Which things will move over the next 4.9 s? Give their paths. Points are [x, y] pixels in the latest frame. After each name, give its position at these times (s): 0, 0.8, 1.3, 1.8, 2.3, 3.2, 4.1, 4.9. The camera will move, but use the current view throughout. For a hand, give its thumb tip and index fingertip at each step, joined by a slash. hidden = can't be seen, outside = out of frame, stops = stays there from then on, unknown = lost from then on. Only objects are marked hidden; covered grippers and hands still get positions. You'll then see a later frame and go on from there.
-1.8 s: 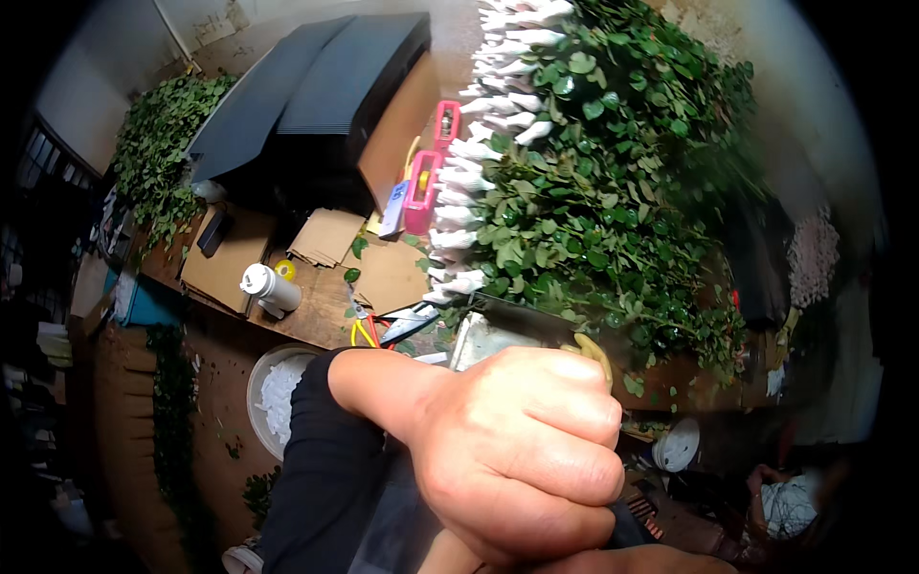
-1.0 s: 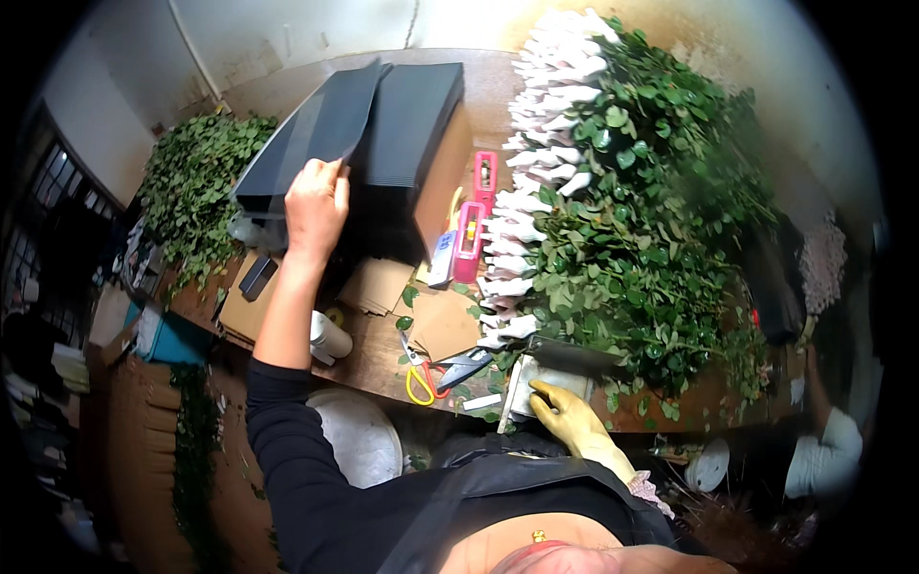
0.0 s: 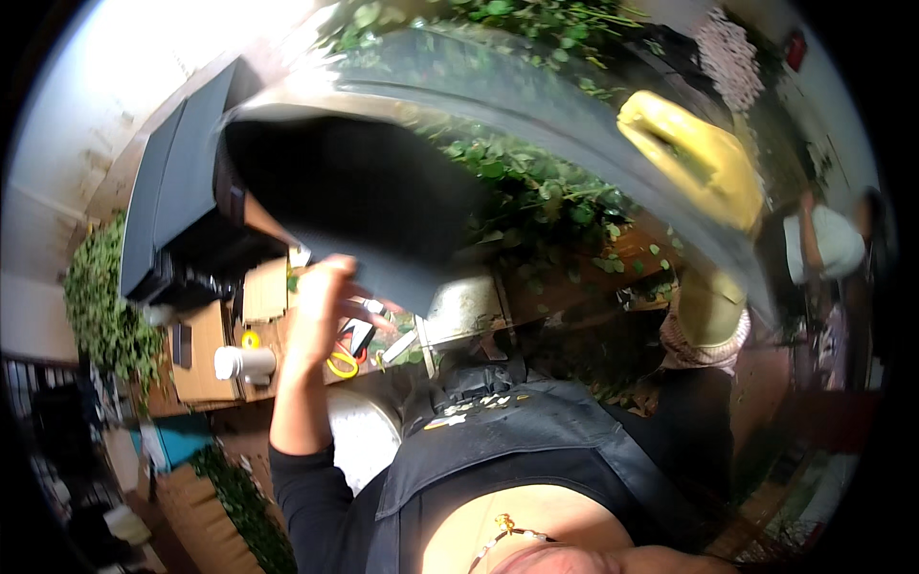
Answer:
black corrugated sheet with clear film: [395, 194] [458, 302] [457, 301] [468, 275] [473, 257] [467, 315] [456, 297] [456, 297]
small brown cardboard piece: [318, 293] [318, 293] [318, 293] [318, 293] [306, 290] [437, 312] [437, 309] [431, 299]
left hand: [342, 270]/[357, 281] [466, 326]/[461, 286] [463, 329]/[450, 283] [459, 316]/[456, 281] [466, 310]/[458, 280] [409, 330]/[419, 310] [436, 342]/[449, 317] [431, 346]/[422, 296]
right hand: [645, 162]/[649, 131] [461, 252]/[457, 234] [472, 265]/[474, 246] [416, 344]/[402, 335] [343, 300]/[340, 299] [446, 310]/[460, 321] [511, 226]/[502, 210] [563, 299]/[551, 297]

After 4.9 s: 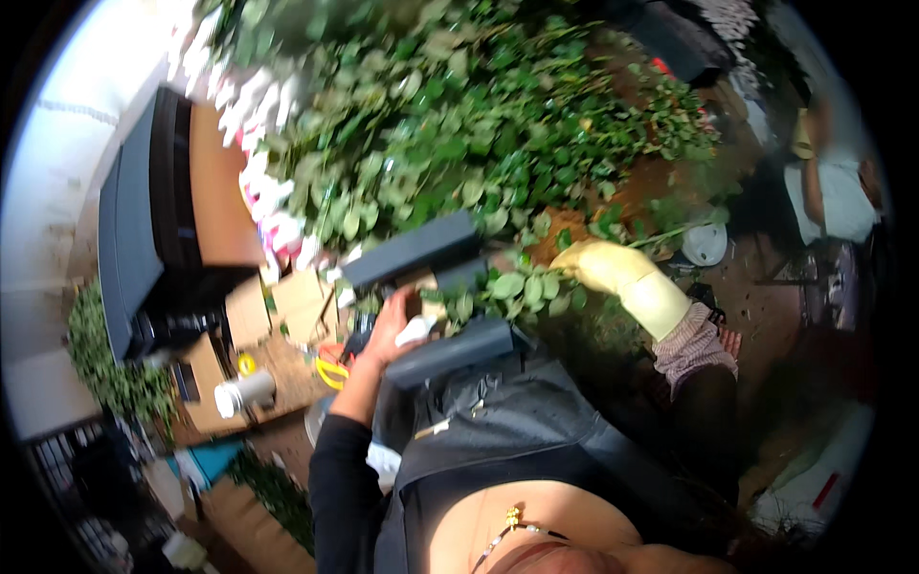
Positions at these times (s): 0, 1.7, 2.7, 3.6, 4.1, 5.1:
leafy rose stem: hidden hidden [499, 192] [441, 56] stops
left hand: [432, 337]/[413, 286] [440, 337]/[441, 319] [438, 334]/[438, 318] [439, 335]/[440, 319] [437, 332]/[437, 317] [438, 333]/[433, 306]
right hand: [567, 273]/[554, 272] [498, 175]/[497, 177] [510, 201]/[496, 175] [479, 194]/[482, 189] [524, 141]/[510, 122] [579, 248]/[572, 239]

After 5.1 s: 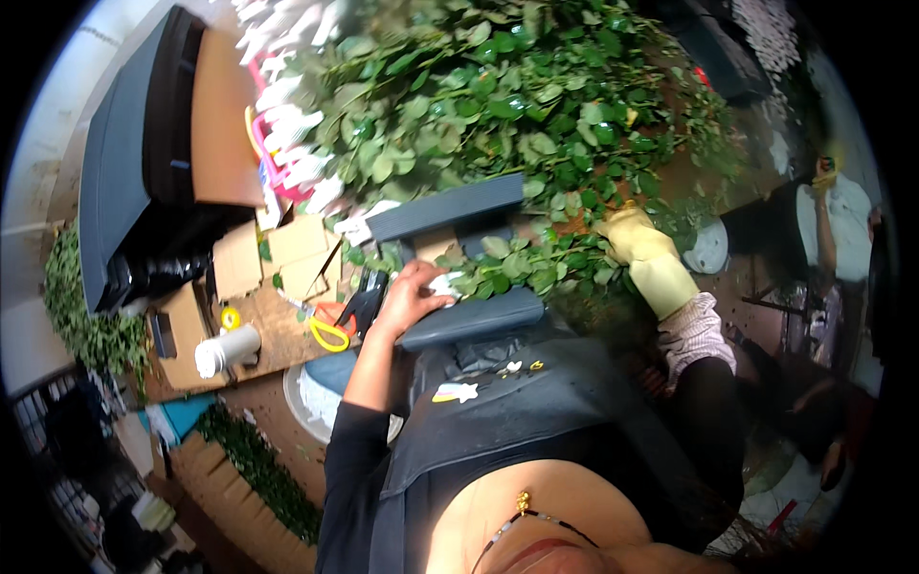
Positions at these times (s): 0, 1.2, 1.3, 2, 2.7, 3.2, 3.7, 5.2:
leafy rose stem: [500, 14] [500, 14] [500, 14] [500, 14] [500, 14] [506, 181] hidden hidden
left hand: [450, 301]/[447, 271] [444, 283]/[436, 255] [444, 283]/[436, 256] [434, 268]/[421, 244] [438, 268]/[420, 245] [439, 271]/[421, 251] [440, 267]/[421, 246] [447, 266]/[430, 237]
right hand: [604, 234]/[597, 224] [515, 148]/[508, 135] [487, 119]/[480, 107] [557, 222]/[550, 218] [485, 4]/outside [501, 191]/[499, 185] [432, 52]/[426, 39] [479, 283]/[471, 261]

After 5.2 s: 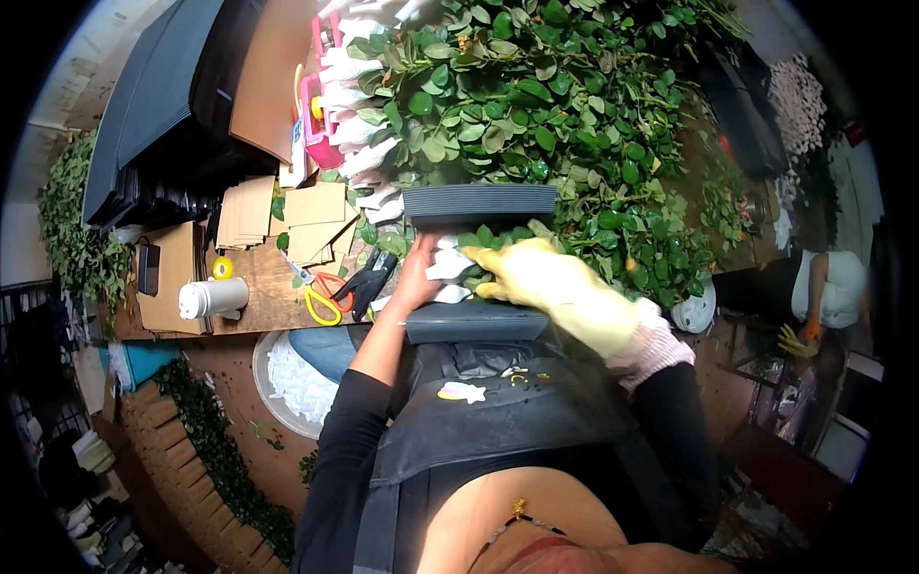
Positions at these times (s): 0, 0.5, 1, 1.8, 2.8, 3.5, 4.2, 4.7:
white mesh bud sleeves: [448, 265] [448, 265] [446, 247] [409, 243] [416, 289] [405, 316] [393, 322] hidden
left hand: [453, 267]/[444, 234] [452, 253]/[431, 234] [426, 248]/[426, 249] [391, 240]/[394, 256] [438, 281]/[426, 280] [440, 306]/[425, 300] [374, 297]/[375, 301] [363, 323]/[361, 319]
right hand: [487, 286]/[482, 264] [482, 251]/[491, 241] [479, 250]/[487, 238] [474, 248]/[481, 228] [481, 282]/[483, 241] [469, 289]/[466, 268] [486, 301]/[483, 298] [474, 295]/[485, 289]

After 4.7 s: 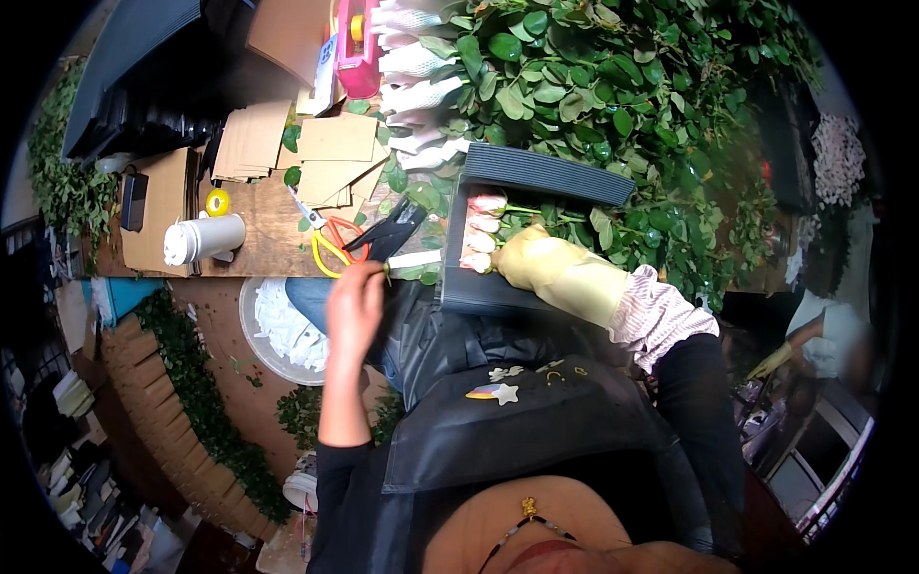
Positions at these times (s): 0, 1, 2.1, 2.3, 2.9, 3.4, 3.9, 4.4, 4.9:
left hand: [376, 280]/[375, 275] [478, 272]/[461, 203] [481, 234]/[464, 222] [479, 232]/[456, 201] [475, 217]/[457, 207] [474, 222]/[455, 207] [476, 217]/[454, 200] [385, 218]/[389, 211] [490, 205]/[443, 182]
right hand: [502, 264]/[512, 258] [501, 250]/[497, 242] [501, 224]/[500, 211] [495, 217]/[496, 214] [517, 214]/[499, 197] [500, 208]/[488, 182] [509, 227]/[500, 191] [515, 298]/[506, 282] [520, 306]/[513, 285]

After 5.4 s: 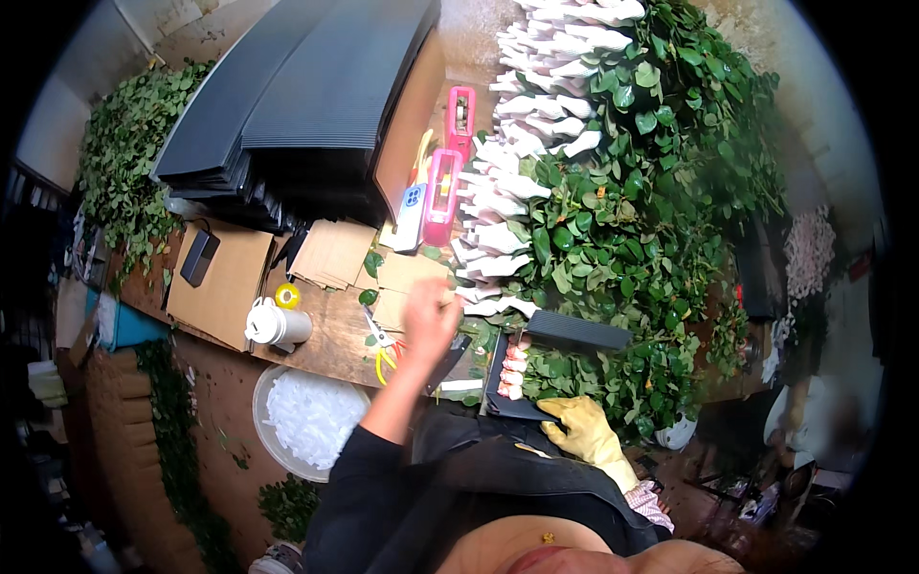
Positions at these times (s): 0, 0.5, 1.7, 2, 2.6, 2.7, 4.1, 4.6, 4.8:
black corrugated sheet with clear film: [563, 344] [563, 343] [528, 417] stops
black corrugated sheet: [333, 79] [360, 65] [564, 289] [567, 294] [581, 296] [559, 325] [554, 327] stops
small brown cardboard piece: [411, 273] [411, 273] [411, 273] [411, 273] [411, 273] [411, 273] [529, 369] [514, 363] [517, 371]
left hand: [460, 298]/[447, 285] [307, 148]/[309, 131] [490, 360]/[468, 371] [504, 368]/[484, 367] [530, 384]/[535, 351] [530, 382]/[533, 354] [524, 384]/[537, 358] [468, 371]/[478, 332] [495, 379]/[518, 352]
right hand: [546, 426]/[543, 404] [542, 421]/[539, 401] [568, 389]/[572, 380] [527, 397]/[529, 383] [553, 356]/[565, 320] [538, 346]/[546, 330] [537, 374]/[534, 376] [522, 366]/[519, 373] [513, 368]/[511, 372]

